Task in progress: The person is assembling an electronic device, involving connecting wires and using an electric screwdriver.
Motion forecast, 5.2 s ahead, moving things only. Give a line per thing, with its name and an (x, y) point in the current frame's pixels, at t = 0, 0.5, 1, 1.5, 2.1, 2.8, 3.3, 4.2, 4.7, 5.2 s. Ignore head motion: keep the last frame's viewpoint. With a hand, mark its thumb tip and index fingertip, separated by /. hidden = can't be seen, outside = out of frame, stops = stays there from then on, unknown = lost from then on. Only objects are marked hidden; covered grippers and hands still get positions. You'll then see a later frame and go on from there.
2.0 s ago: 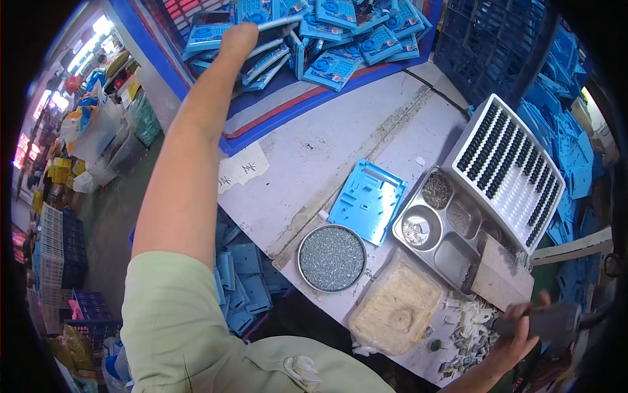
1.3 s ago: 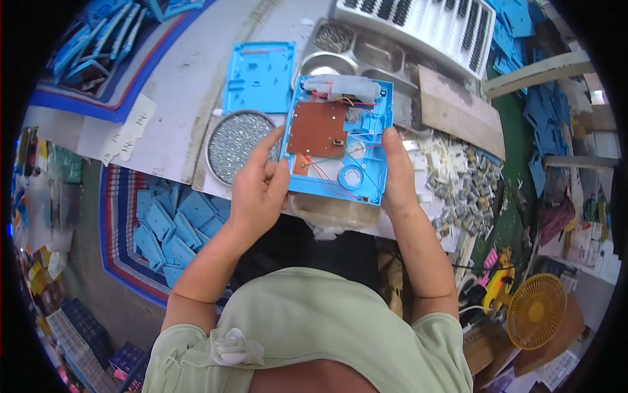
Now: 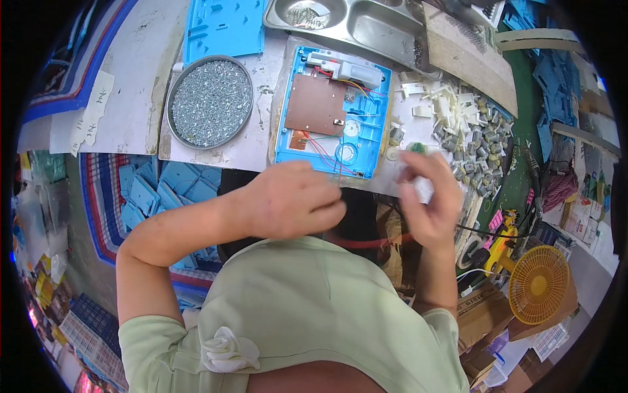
small round black speaker: hidden hidden hidden hidden outside (367, 143) (354, 154) stops
white plastic lever: hidden hidden hidden hidden hidden hidden hidden (452, 126) (387, 170) (390, 191)
left hand: (321, 220)/(332, 211) (277, 213)/(266, 212) (286, 190)/(268, 184) (287, 179)/(281, 164) (284, 186)/(292, 177) (277, 176)/(288, 163) (280, 177)/(290, 163) (402, 43)/(406, 42) (340, 152)/(354, 157) (362, 150)/(358, 152)
right hand: (399, 185)/(397, 155) (299, 180)/(294, 157) (285, 170)/(292, 159) (290, 180)/(299, 166) outside (381, 149)/(378, 137) (355, 164)/(356, 153) (449, 135)/(452, 119) (390, 189)/(399, 161) (391, 207)/(394, 177)

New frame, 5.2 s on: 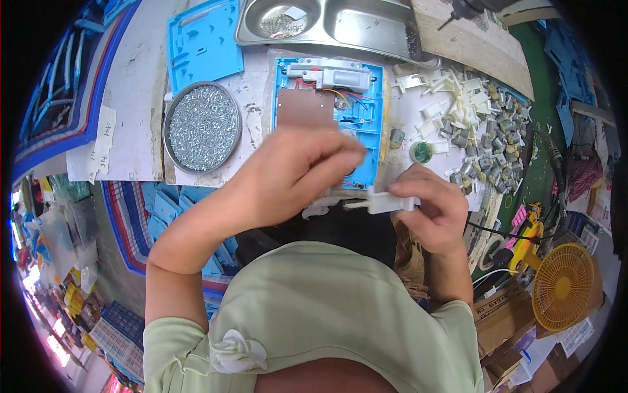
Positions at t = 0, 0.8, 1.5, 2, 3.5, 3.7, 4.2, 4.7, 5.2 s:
white plastic lever: (387, 202) (415, 173) (364, 139) stops
small silver motor: hidden hidden hidden hidden (476, 159) (472, 159) (470, 143) (423, 152) (387, 181)
left hand: (351, 161)/(349, 163) (364, 129)/(367, 121) (334, 131)/(338, 121) (324, 156)/(341, 146) outside outside (458, 19)/(457, 13) (317, 181)/(323, 172) (353, 196)/(354, 168)
right hand: (391, 218)/(389, 187) (416, 188)/(422, 164) (379, 154)/(377, 134) (428, 146)/(433, 126) (472, 186)/(480, 156) (462, 183)/(473, 135) (466, 157)/(469, 127) (434, 161)/(421, 136) (387, 200)/(382, 150)

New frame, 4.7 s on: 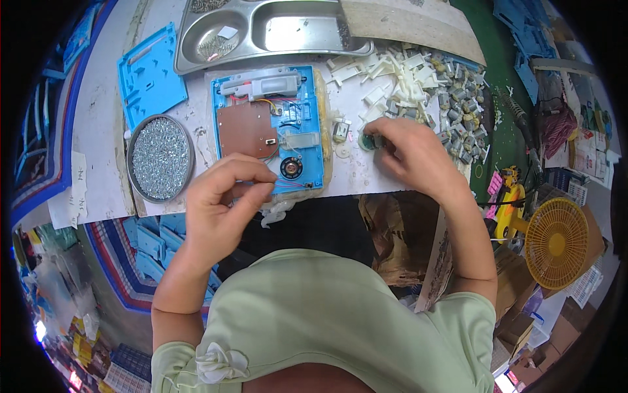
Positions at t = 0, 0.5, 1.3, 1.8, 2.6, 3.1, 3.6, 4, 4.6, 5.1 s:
small silver motor: (373, 140) (331, 175) (309, 187) (311, 181) (331, 108) (306, 108) stops
left hand: (266, 189)/(270, 178) (304, 196)/(297, 169) (294, 195)/(287, 184) (294, 195)/(287, 183) (243, 120)/(246, 112) (235, 141)/(229, 133) (240, 146)/(237, 134) (243, 152)/(243, 137) (254, 117)/(251, 106) (266, 125)/(266, 92)
right hand: (388, 146)/(369, 124) (334, 194)/(322, 146) (316, 195)/(308, 179) (323, 190)/(314, 176) (336, 121)/(335, 98) (322, 116)/(319, 99) (324, 110)/(313, 88) (261, 118)/(251, 112) (283, 113)/(280, 106) (302, 110)/(300, 103)

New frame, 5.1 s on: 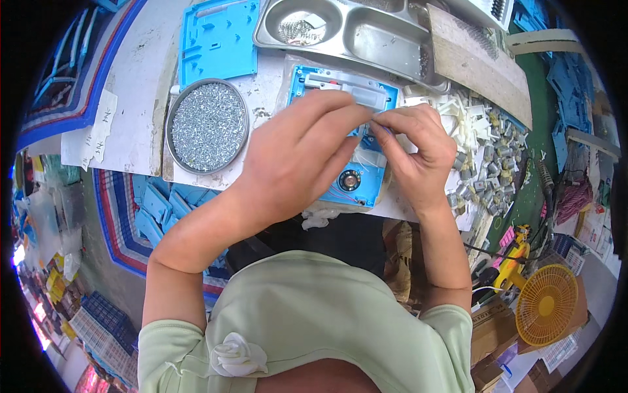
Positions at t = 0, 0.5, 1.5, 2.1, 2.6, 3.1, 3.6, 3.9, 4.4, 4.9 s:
black soldering iron: (548, 185) (524, 185) (466, 186) (453, 168) (454, 180) (455, 179) (458, 182) (460, 184) (455, 190) (457, 191)
left hand: (345, 134)/(363, 105) (363, 125)/(369, 119) (361, 129)/(371, 120) (361, 130)/(372, 120) (363, 130)/(373, 121) (363, 130)/(373, 121) (363, 129)/(373, 120) (361, 130)/(374, 119) (351, 140)/(372, 130) (350, 140)/(367, 133)
right hand: (376, 129)/(379, 123) (474, 155)/(480, 153) (439, 201)/(460, 191) (408, 188)/(432, 179) (412, 196)/(437, 189) (415, 193)/(437, 187) (421, 194)/(445, 187) (423, 194)/(446, 187) (421, 197)/(445, 189) (420, 199)/(444, 190)

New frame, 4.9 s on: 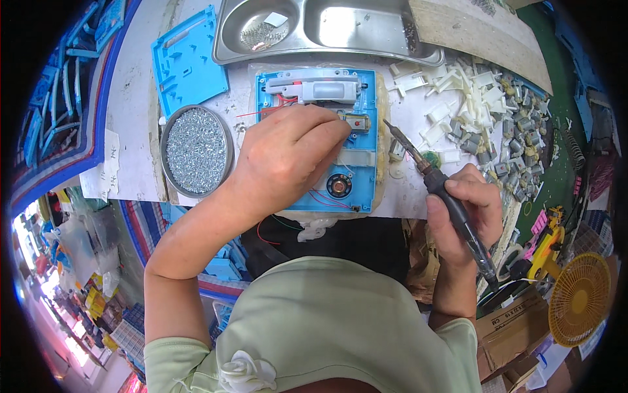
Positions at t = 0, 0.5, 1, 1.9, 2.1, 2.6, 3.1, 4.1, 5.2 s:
black soldering iron: (446, 196) (434, 203) (429, 202) (434, 207) (435, 207) (448, 199) (396, 107) (367, 92) (414, 178)
left hand: (334, 138)/(346, 129) (342, 139)/(353, 126) (344, 140)/(355, 127) (345, 139)/(357, 127) (346, 140)/(357, 124) (264, 132)/(265, 110) (316, 114)/(315, 106) (318, 121)/(321, 113) (313, 114)/(305, 111)
right hand: (423, 196)/(450, 183) (413, 200)/(438, 189) (407, 201)/(432, 190) (411, 203)/(436, 194) (413, 203)/(436, 195) (427, 198)/(453, 189) (368, 143)/(396, 90) (341, 123)/(360, 67) (393, 180)/(417, 166)

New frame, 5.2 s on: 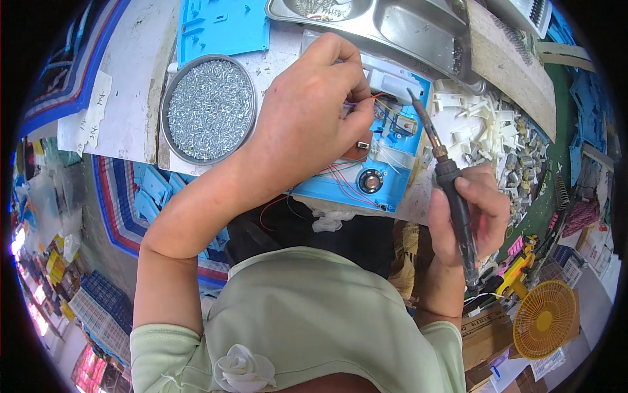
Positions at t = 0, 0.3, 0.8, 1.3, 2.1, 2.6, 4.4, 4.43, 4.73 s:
black soldering iron: (453, 191) (436, 189) (431, 186) (441, 190) (446, 183) (447, 183) (443, 183) (444, 183) (453, 191)
right hand: (429, 187)/(462, 181) (415, 185)/(442, 179) (413, 180)/(427, 178) (422, 185)/(442, 182) (428, 181)/(448, 174) (427, 180)/(448, 174) (424, 180)/(445, 169) (425, 181)/(447, 171) (434, 186)/(458, 179)

